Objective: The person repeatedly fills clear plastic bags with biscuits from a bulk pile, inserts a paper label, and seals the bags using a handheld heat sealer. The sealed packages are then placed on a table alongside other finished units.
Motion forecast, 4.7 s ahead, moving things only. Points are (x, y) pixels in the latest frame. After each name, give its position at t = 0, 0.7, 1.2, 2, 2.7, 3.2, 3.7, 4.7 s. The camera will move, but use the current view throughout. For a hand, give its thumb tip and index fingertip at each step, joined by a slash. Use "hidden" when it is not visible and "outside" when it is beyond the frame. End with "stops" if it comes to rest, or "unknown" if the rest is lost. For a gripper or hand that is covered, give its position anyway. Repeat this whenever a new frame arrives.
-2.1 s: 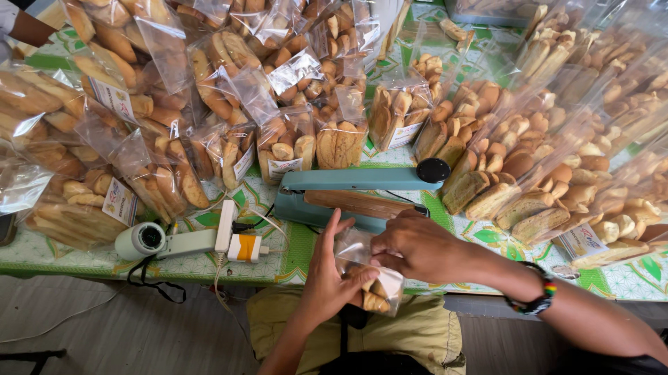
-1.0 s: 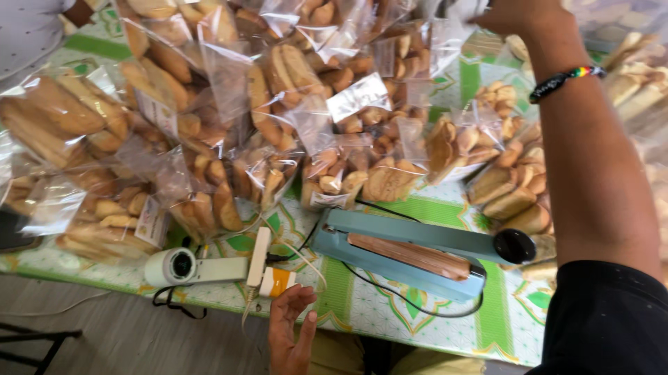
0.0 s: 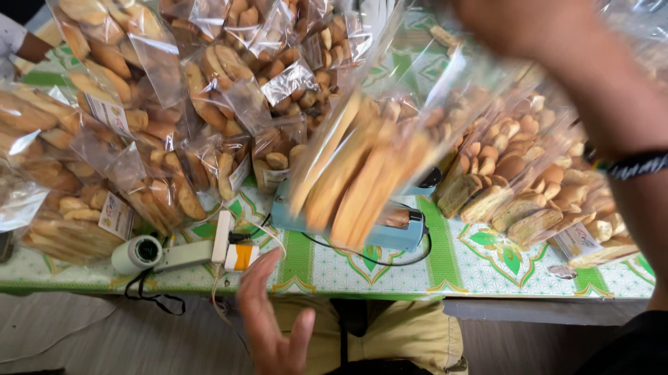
clear bag of biscuits: (363, 167) (355, 261) (342, 239) (351, 242) (361, 255) (352, 255) (356, 243) (351, 242)
left hand: (314, 305)/(265, 257) (349, 296)/(299, 234) (357, 282)/(294, 233) (348, 282)/(319, 212) (325, 268)/(314, 209) (333, 276)/(315, 261) (339, 251)/(320, 239) (338, 259)/(305, 208)
right hand: (441, 7)/(438, 9) (341, 228)/(336, 194) (377, 229)/(368, 162) (394, 227)/(372, 206) (400, 218)/(367, 212) (387, 219)/(360, 218) (395, 218)/(367, 218) (400, 214)/(367, 218)

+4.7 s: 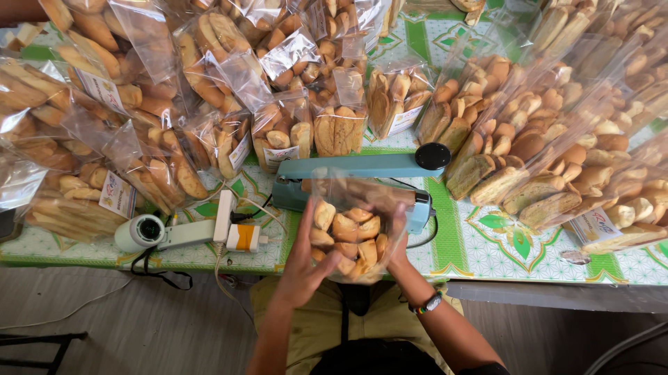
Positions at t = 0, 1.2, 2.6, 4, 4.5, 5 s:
clear bag of biscuits: (353, 233) (344, 250) (344, 251) (359, 253) stops
left hand: (337, 251)/(305, 198) (338, 262)/(318, 245) (324, 234)/(328, 234) (342, 230)/(348, 232) (356, 243)/(355, 236) (352, 237)/(323, 231)
right hand: (405, 204)/(371, 208) (373, 219)/(372, 225) (365, 239)/(359, 231) (379, 233)/(378, 233) (375, 243)/(371, 234) (378, 237)/(400, 217)

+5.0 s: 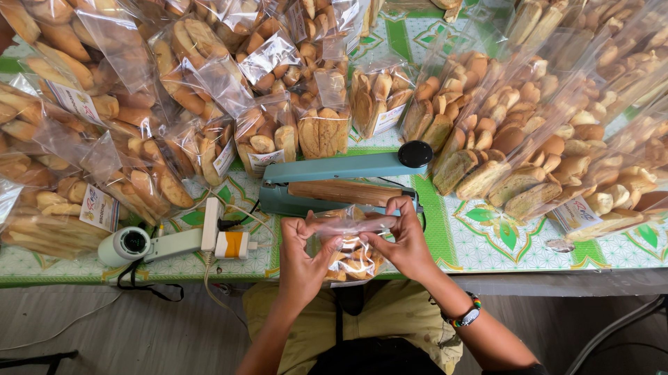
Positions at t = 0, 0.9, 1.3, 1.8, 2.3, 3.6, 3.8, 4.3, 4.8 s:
clear bag of biscuits: (351, 252) (361, 299) (370, 263) (366, 235) (367, 232) (353, 232) stops
left hand: (339, 236)/(310, 232) (325, 250)/(319, 222) (338, 262)/(367, 253) (326, 245)/(369, 234) (328, 237)/(367, 229) (313, 241)/(353, 229) (313, 240)/(353, 230) (316, 238)/(356, 231) (316, 236)/(356, 228)
right hand: (365, 234)/(386, 214) (371, 252)/(360, 247) (383, 213)/(377, 209) (377, 190)/(377, 187) (385, 175)/(377, 175) (347, 169)/(349, 168) (348, 169)/(351, 169) (355, 184)/(349, 183) (356, 182)/(347, 175)

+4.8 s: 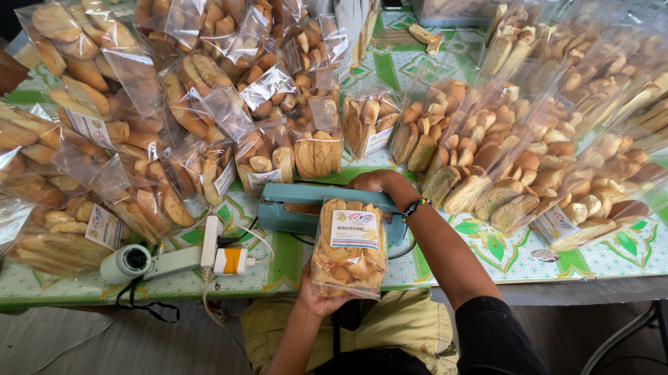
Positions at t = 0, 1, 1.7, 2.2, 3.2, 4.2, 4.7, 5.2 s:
clear bag of biscuits: (350, 247) (350, 248) (354, 250) (350, 284) (346, 268) (354, 272) (352, 273) (346, 277)
left hand: (313, 252)/(352, 244) (316, 251)/(351, 245) (320, 254)/(354, 245) (317, 282)/(339, 251) (320, 247)/(326, 253) (362, 270)/(318, 222) (356, 271)/(310, 222) (349, 277)/(309, 223)
right hand: (351, 202)/(342, 196) (351, 200)/(341, 194) (344, 181)/(348, 171) (355, 233)/(348, 224) (371, 260)/(379, 256) (359, 251)/(362, 239) (351, 250)/(354, 249) (350, 267)/(350, 265)

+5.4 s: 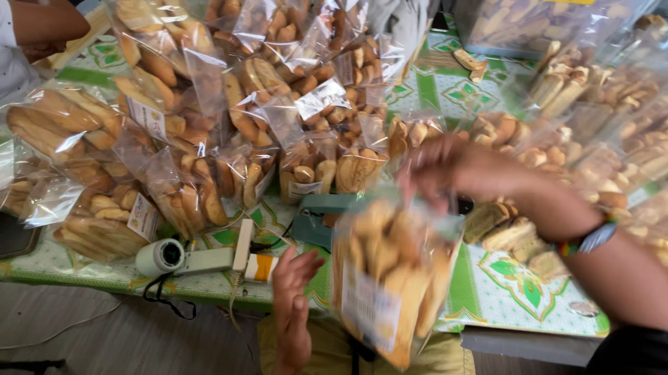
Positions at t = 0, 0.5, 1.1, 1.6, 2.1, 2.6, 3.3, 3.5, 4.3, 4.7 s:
clear bag of biscuits: (461, 162) (461, 162) (461, 162) (448, 113) (451, 235) (356, 287) (359, 272) (364, 285) (363, 292) (388, 321)
left hand: (303, 295)/(290, 252) (284, 334)/(269, 321) (286, 302)/(269, 291) (312, 284)/(297, 266) (339, 340)/(330, 250) (365, 327)/(319, 265) (356, 301)/(342, 262) (361, 285)/(360, 269) (341, 268)/(357, 267) (375, 294)/(390, 289)

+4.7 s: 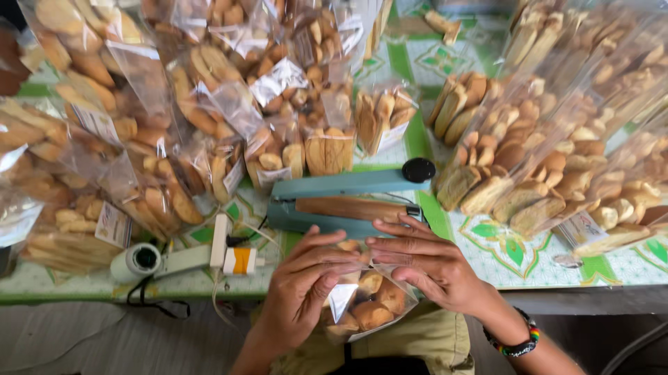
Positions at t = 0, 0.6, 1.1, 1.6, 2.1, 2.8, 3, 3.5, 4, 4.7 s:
clear bag of biscuits: (363, 294) (355, 271) (357, 269) (359, 271) (358, 269) (363, 285) (375, 319) (372, 281) (371, 251) (365, 248)
left hand: (339, 268)/(357, 261) (340, 260)/(336, 262) (343, 252)/(349, 249) (344, 254)/(353, 250) (348, 260)/(327, 250) (340, 268)/(326, 263) (337, 271)/(331, 251) (343, 259)/(373, 254) (336, 237)/(372, 235) (332, 238)/(366, 231)
right hand: (390, 274)/(377, 254) (372, 257)/(374, 254) (369, 255)/(366, 248) (369, 263)/(374, 255) (371, 256)/(396, 242) (371, 273)/(366, 267) (382, 269)/(373, 264) (383, 228)/(384, 225) (382, 210)/(380, 205) (378, 165)/(385, 163)

